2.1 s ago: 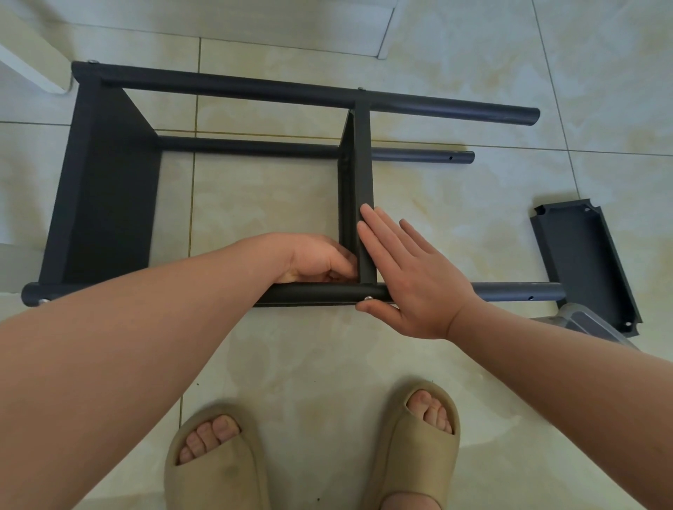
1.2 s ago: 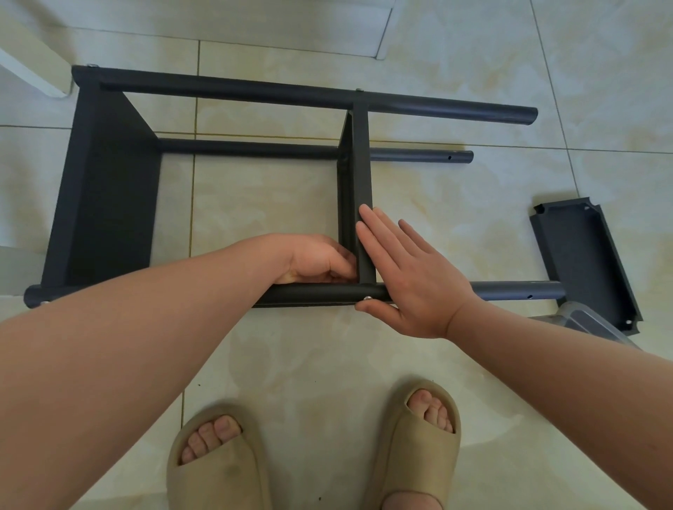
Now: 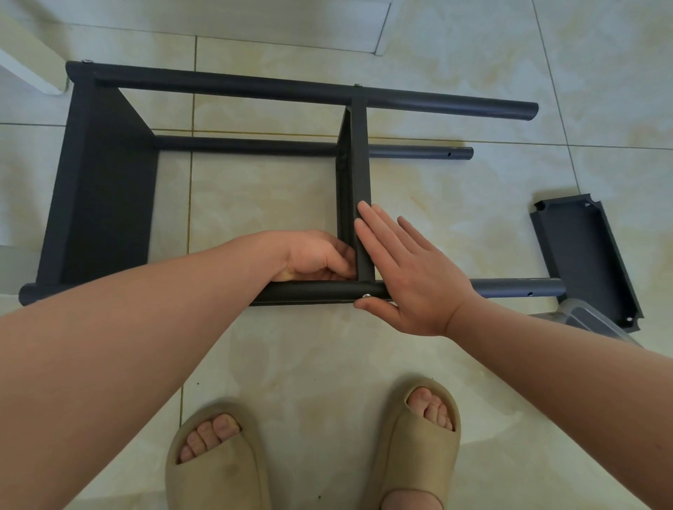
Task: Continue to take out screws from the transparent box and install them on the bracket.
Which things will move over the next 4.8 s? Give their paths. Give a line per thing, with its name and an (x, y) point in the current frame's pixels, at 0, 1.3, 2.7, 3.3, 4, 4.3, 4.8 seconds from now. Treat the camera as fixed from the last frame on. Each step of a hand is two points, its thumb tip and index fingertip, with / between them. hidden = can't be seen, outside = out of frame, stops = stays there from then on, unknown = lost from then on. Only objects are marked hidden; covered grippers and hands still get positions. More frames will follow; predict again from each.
black metal shelf rack: (353, 192) (373, 195) (376, 221) (377, 225) (369, 211) (367, 223) (367, 223)
left hand: (350, 279)/(362, 279) (321, 258)/(317, 252) (351, 126)/(339, 111) (414, 233)/(391, 251) (408, 226)/(362, 248) (417, 190)/(358, 158) outside
right hand: (351, 295)/(361, 220) (475, 243)/(436, 208) (446, 198)/(441, 149) (449, 312)/(454, 301) (445, 272)/(442, 258) (533, 319)/(527, 239) outside

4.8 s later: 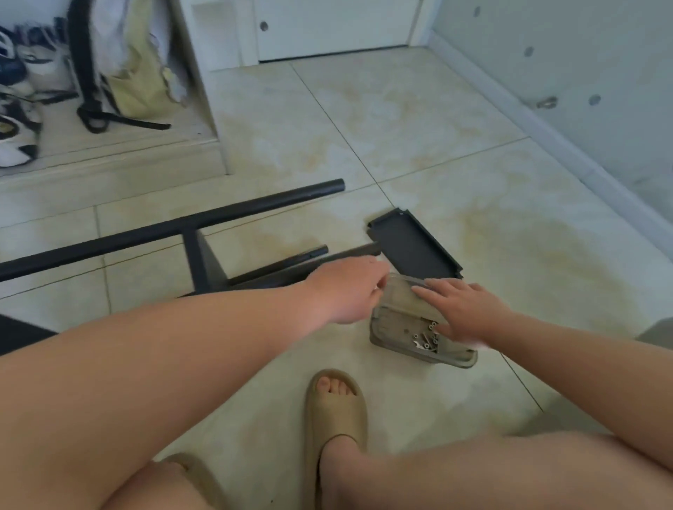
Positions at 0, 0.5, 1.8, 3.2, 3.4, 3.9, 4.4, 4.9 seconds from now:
silver screw: hidden hidden hidden (331, 301) (244, 306) (201, 311) (207, 308) hidden
left hand: (381, 285)/(380, 284) (385, 331)/(384, 326) (380, 335)/(389, 324) (258, 365)/(241, 370) (204, 354)/(196, 363) (177, 279)/(170, 301) (199, 284)/(195, 309) (200, 282)/(197, 306)
right hand: (431, 322)/(413, 281) (426, 347)/(414, 334) (438, 357)/(435, 364) (330, 312)/(326, 313) (252, 297)/(246, 300) (209, 311)/(211, 312) (213, 311)/(212, 312) (206, 309)/(207, 314)

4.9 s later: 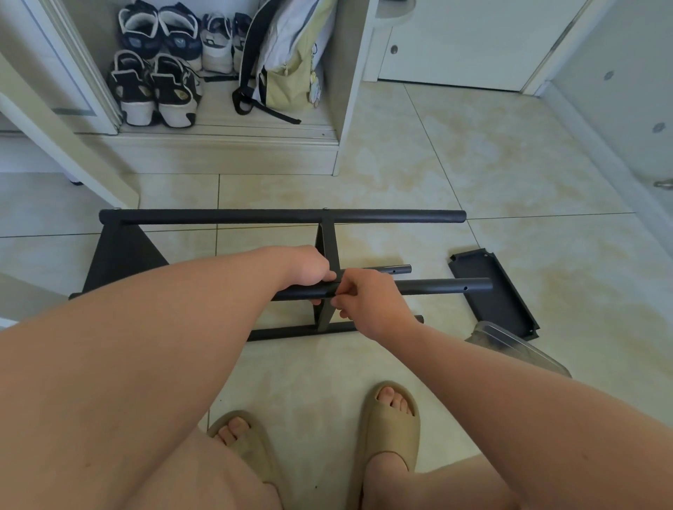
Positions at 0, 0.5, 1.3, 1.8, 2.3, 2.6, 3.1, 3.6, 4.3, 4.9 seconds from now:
small silver nut: hidden hidden hidden hidden hidden hidden hidden hidden (506, 317) (327, 219)
left hand: (334, 271)/(323, 291) (333, 270)/(324, 291) (330, 255)/(323, 263) (319, 242)/(319, 233) (471, 307)/(468, 314) (469, 344)/(458, 331) (480, 361)/(476, 360) (479, 360)/(475, 360) (437, 327)/(429, 346) (327, 194)/(352, 221)
right hand: (336, 297)/(341, 302) (342, 294)/(336, 296) (335, 268)/(348, 265) (343, 286)/(350, 254) (500, 353)/(498, 311) (521, 376)/(500, 348) (501, 396)/(495, 384) (494, 386)/(489, 383) (498, 319)/(499, 315) (338, 214)/(325, 203)

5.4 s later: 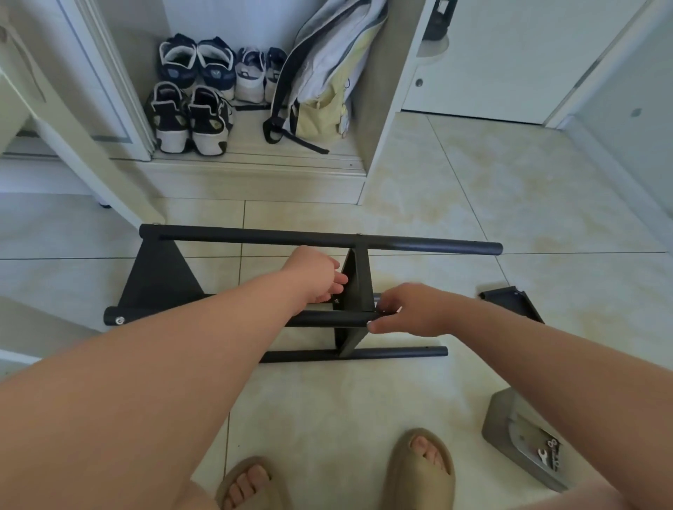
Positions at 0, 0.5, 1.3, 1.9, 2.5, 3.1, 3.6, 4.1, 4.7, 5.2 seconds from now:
left hand: (324, 272)/(334, 272) (349, 285)/(343, 294) (355, 312)/(366, 316) stops
right hand: (366, 325)/(381, 318) (360, 323)/(383, 329) (364, 325)/(364, 252) stops

